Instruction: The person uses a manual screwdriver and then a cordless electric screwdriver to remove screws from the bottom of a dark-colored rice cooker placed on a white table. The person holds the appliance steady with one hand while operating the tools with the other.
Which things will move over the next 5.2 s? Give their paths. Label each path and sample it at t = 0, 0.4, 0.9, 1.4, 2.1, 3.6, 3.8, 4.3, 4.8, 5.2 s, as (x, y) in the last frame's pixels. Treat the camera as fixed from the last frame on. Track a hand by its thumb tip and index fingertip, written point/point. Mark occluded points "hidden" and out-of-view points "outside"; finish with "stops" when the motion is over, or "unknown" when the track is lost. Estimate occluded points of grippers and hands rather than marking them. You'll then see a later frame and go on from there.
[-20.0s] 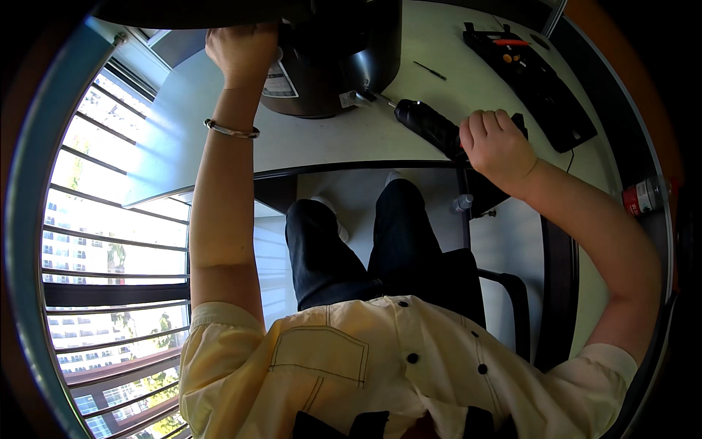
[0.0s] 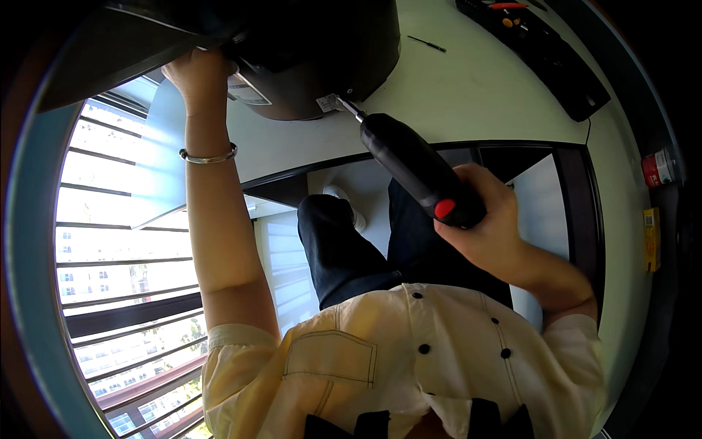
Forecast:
black and red cordless electric screwdriver: (419, 168) (415, 160) (410, 159) (413, 155) (406, 161) (416, 150) (417, 150) (414, 152) (406, 161) (426, 142)
right hand: (438, 213)/(450, 184) (419, 205)/(425, 192) (414, 202)/(419, 191) (412, 200)/(416, 187) (450, 174)/(450, 162) (417, 199)/(420, 185) (416, 197)/(419, 185) (411, 197)/(420, 185) (443, 177)/(445, 164) (472, 140)/(468, 129)

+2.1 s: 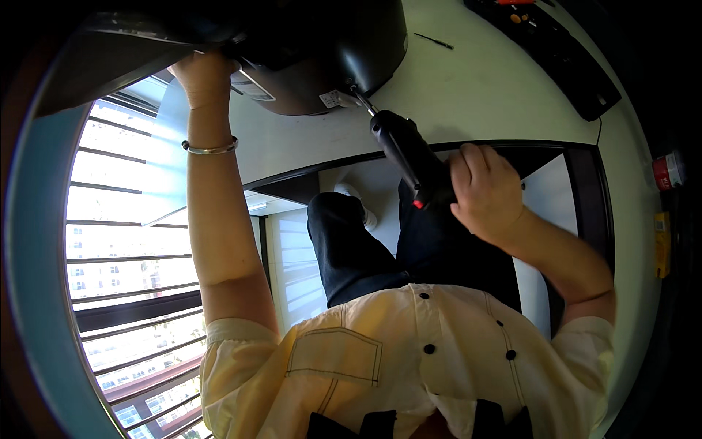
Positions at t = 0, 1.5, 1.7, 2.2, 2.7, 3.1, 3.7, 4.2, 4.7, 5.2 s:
black and red cordless electric screwdriver: (415, 160) (424, 149) (425, 149) (423, 151) (415, 160) (435, 141) (430, 167) (427, 150) (421, 148) (417, 156)
left hand: (227, 41)/(207, 18) (219, 29)/(201, 23) (217, 30)/(201, 20) (222, 27)/(203, 18) (229, 26)/(209, 12) (223, 29)/(204, 16) (223, 33)/(202, 22) (221, 36)/(193, 25) (217, 43)/(198, 23) (221, 30)/(211, 17)
right hand: (459, 174)/(458, 162) (425, 198)/(429, 184) (425, 197)/(427, 185) (420, 197)/(428, 184) (452, 177)/(453, 163) (481, 139)/(477, 128) (456, 194)/(467, 174) (427, 199)/(433, 183) (420, 197)/(426, 180) (458, 173)/(456, 158)

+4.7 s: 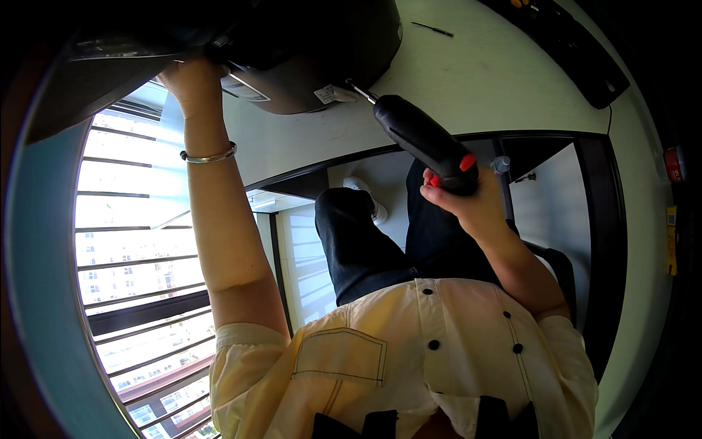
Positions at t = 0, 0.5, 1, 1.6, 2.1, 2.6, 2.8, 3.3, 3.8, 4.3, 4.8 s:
black and red cordless electric screwdriver: (426, 142) (421, 151) (447, 149) (432, 141) (434, 140) (415, 153) (413, 154) (435, 142) (439, 145) (428, 142) (427, 145)
left hand: (213, 45)/(192, 28) (216, 32)/(204, 20) (217, 31)/(205, 24) (214, 50)/(205, 25) (215, 46)/(206, 22) (212, 39)/(207, 24) (213, 35)/(202, 29) (217, 26)/(198, 22) (215, 29)/(196, 24) (214, 43)/(207, 21) (216, 30)/(196, 19)
right hand: (426, 192)/(432, 175) (464, 167)/(462, 152) (466, 187)/(473, 166) (433, 191)/(436, 173) (431, 190)/(435, 174) (442, 176)/(447, 162) (460, 170)/(458, 153) (484, 152)/(478, 132) (440, 192)/(447, 175) (430, 190)/(434, 175) (427, 189)/(434, 176)

